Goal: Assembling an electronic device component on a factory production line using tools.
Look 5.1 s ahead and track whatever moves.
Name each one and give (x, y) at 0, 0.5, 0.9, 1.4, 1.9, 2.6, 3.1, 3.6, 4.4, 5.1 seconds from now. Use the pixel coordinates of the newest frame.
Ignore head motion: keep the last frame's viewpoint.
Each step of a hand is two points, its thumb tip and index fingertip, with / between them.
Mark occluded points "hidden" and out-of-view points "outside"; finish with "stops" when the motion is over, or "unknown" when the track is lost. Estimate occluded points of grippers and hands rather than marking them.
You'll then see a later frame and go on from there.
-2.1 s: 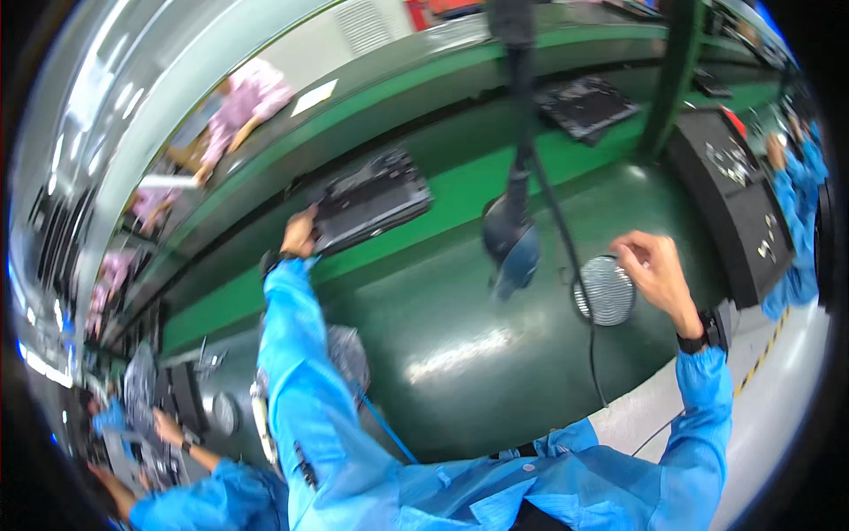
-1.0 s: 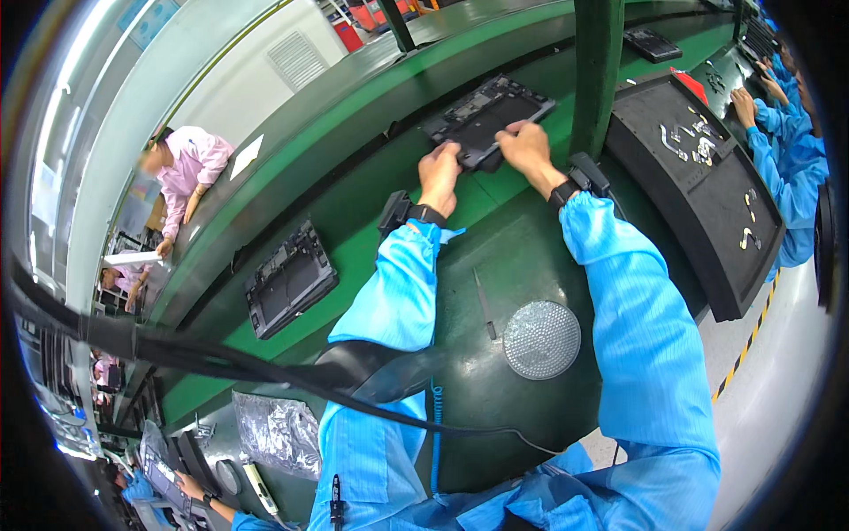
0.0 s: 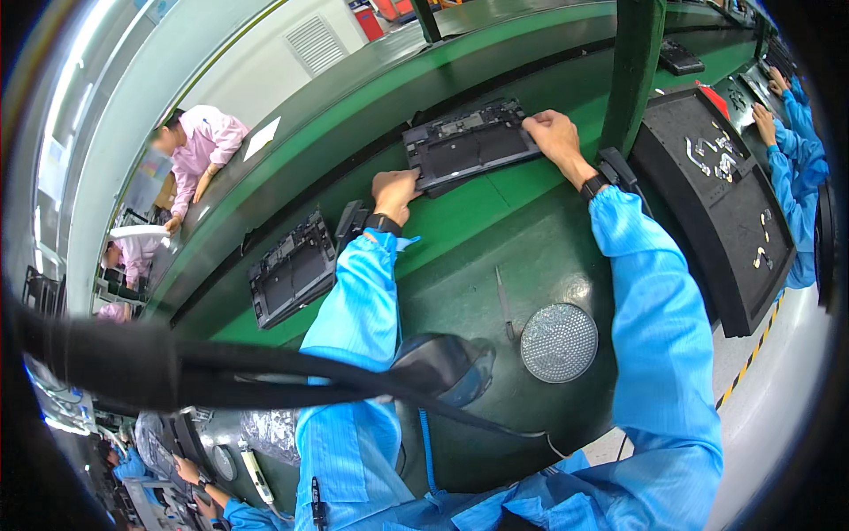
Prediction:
dark tablet chassis with circuit board: (472, 145) (443, 161) (435, 173) (396, 345) (424, 417) stops
black corded electric screwdriver: (440, 370) (440, 370) (440, 370) (440, 370) (440, 370) (440, 370) (440, 370) (440, 370) (440, 370) (489, 338)
left hand: (418, 167)/(418, 171) (388, 197)/(389, 196) (378, 216)/(374, 210) (348, 396)/(341, 383) (377, 461)/(368, 444) (315, 408)/(311, 409) (429, 445)/(423, 442) (436, 427)/(429, 411) (447, 422)/(446, 393) (453, 413)/(449, 384)
right hand: (521, 125)/(534, 116) (505, 165)/(511, 127) (494, 152)/(495, 150) (495, 292)/(493, 286) (523, 389)/(524, 381) (452, 409)/(455, 406) (452, 433)/(438, 431) (465, 410)/(454, 407) (477, 393)/(461, 388) (526, 348)/(518, 234)

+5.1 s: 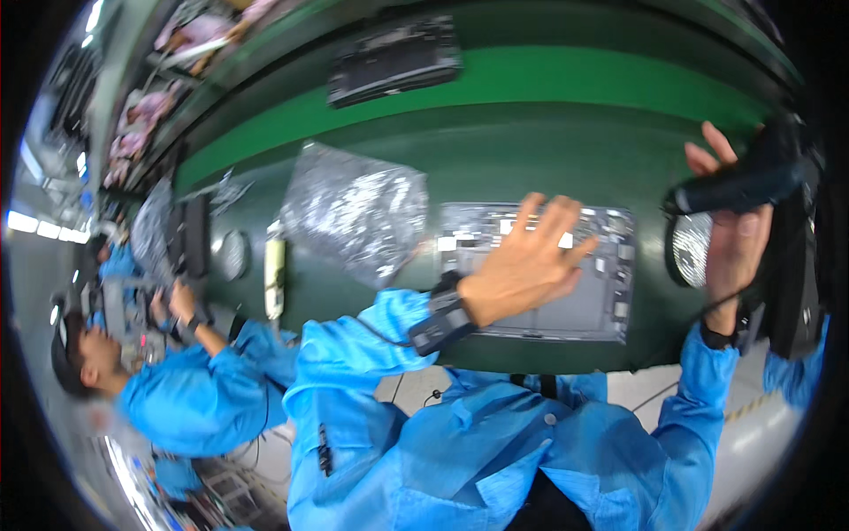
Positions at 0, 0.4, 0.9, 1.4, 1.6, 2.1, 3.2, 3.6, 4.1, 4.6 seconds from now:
black corded electric screwdriver: (743, 186) (764, 206) (797, 250) (791, 244) (789, 242) (783, 245) (653, 175) (643, 180) stops
left hand: (571, 271)/(590, 235) (577, 275)/(596, 239) (553, 270)/(584, 242) unknown
right hand: (750, 217)/(738, 135) (740, 177)/(737, 130) (760, 225)/(759, 213) (757, 223)/(744, 231) (755, 223)/(743, 232) (750, 227)/(746, 220) (651, 179)/(642, 164) (648, 177)/(646, 167) (643, 176)/(640, 166) (637, 171)/(635, 175)

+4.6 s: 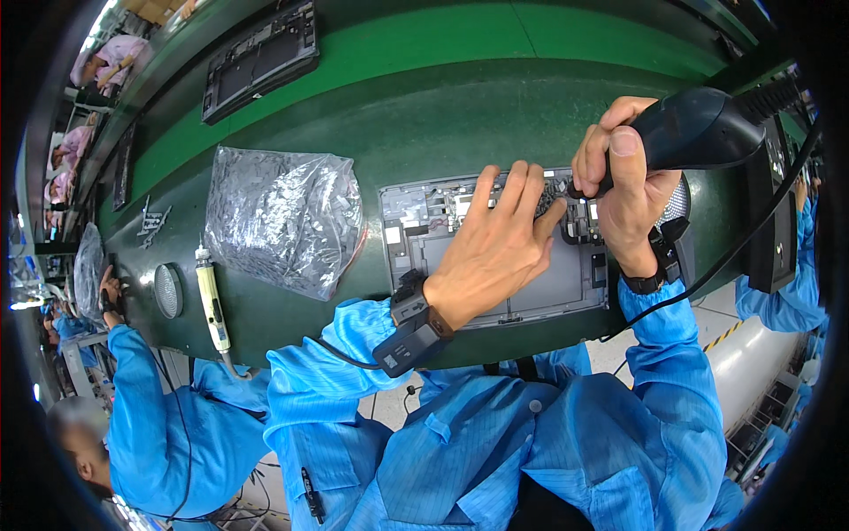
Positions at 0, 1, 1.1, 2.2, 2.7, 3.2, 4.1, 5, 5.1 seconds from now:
black corded electric screwdriver: (677, 135) (675, 135) (675, 135) (752, 193) (750, 194) (764, 209) (709, 157) (721, 171) (726, 174)
left hand: (542, 241)/(556, 202) (542, 241)/(557, 200) (542, 241)/(557, 200) (511, 241)/(543, 205) (513, 242)/(547, 205) (527, 241)/(551, 206) (560, 209)/(545, 185) (572, 210)/(577, 177) (572, 210)/(578, 185)
right hand: (610, 123)/(605, 127) (602, 123)/(601, 129) (601, 123)/(601, 128) (730, 170)/(719, 160) (728, 169)/(715, 172) (755, 187)/(742, 168) (656, 144)/(642, 129) (708, 153)/(680, 125) (717, 157)/(686, 127)

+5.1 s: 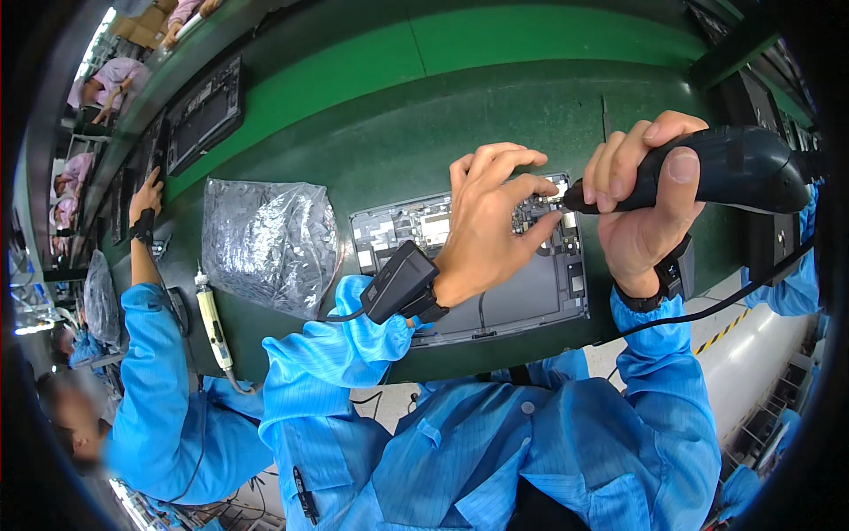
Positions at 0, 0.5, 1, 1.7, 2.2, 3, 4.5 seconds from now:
black corded electric screwdriver: (700, 173) (695, 168) (694, 171) (684, 158) (676, 155) (671, 150) (666, 102)
left hand: (548, 218)/(551, 192) (546, 215)/(549, 203) (545, 215)/(549, 202) (539, 220)/(545, 184) (539, 216)/(544, 183) (539, 214)/(545, 187) (540, 214)/(539, 171)
right hand: (687, 154)/(651, 124) (676, 154)/(643, 124) (666, 157)/(638, 125) (635, 143)/(619, 125) (620, 141)/(602, 129) (597, 140)/(587, 143) (624, 100)/(620, 59)

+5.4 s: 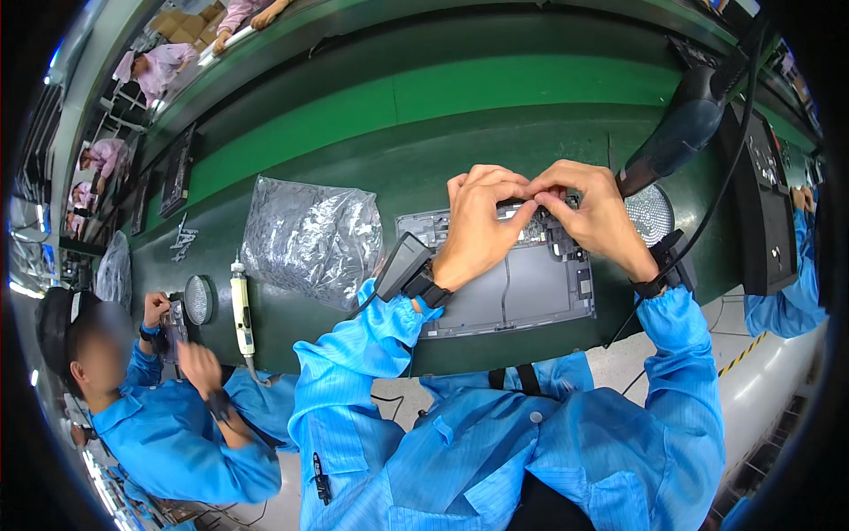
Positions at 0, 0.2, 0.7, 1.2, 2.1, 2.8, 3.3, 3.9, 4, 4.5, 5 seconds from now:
black tweezers: (609, 151) (609, 151) (609, 151) (609, 151) (609, 151) (609, 151) (609, 151) (609, 151) (609, 151) (585, 161) (546, 177)
left hand: (530, 206)/(526, 195) (534, 207)/(530, 196) (532, 204)/(529, 198) (521, 222)/(513, 210) (512, 239)/(511, 211) stops
right hand: (540, 197)/(532, 188) (545, 189)/(538, 171) (545, 200)/(548, 193) (533, 209)/(536, 205) (523, 199)/(524, 195) (525, 199)/(523, 192) (516, 192)/(521, 190) (591, 289)/(599, 288) (645, 214)/(652, 219) (647, 170)/(651, 157) (536, 206)/(531, 194)

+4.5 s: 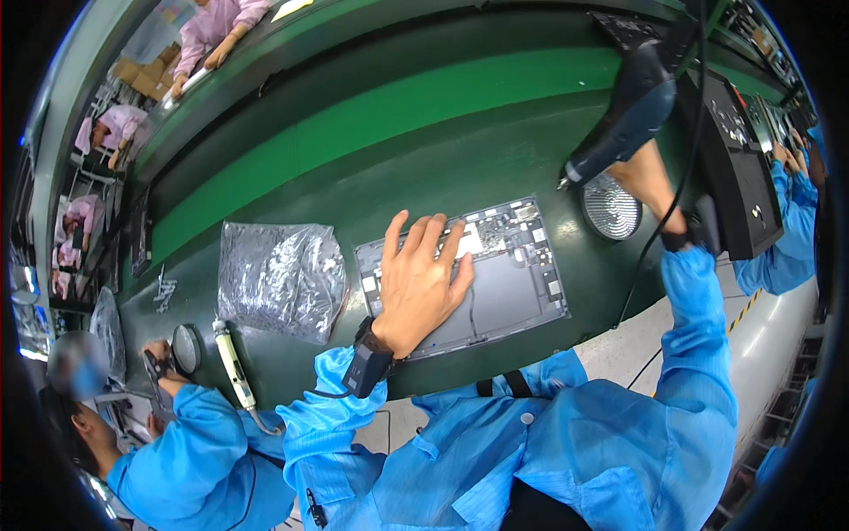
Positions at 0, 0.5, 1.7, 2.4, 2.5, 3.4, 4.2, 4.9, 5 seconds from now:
black tweezers: (534, 160) (489, 187) (462, 206) (512, 156) (503, 169) stops
right hand: (604, 156)/(607, 142) (490, 215)/(483, 204) (476, 209)/(471, 202) (536, 169)/(533, 153) (499, 219)/(488, 200) (484, 221)/(483, 216) (484, 220)/(486, 215) (491, 226)/(484, 217) (492, 225)/(485, 216)

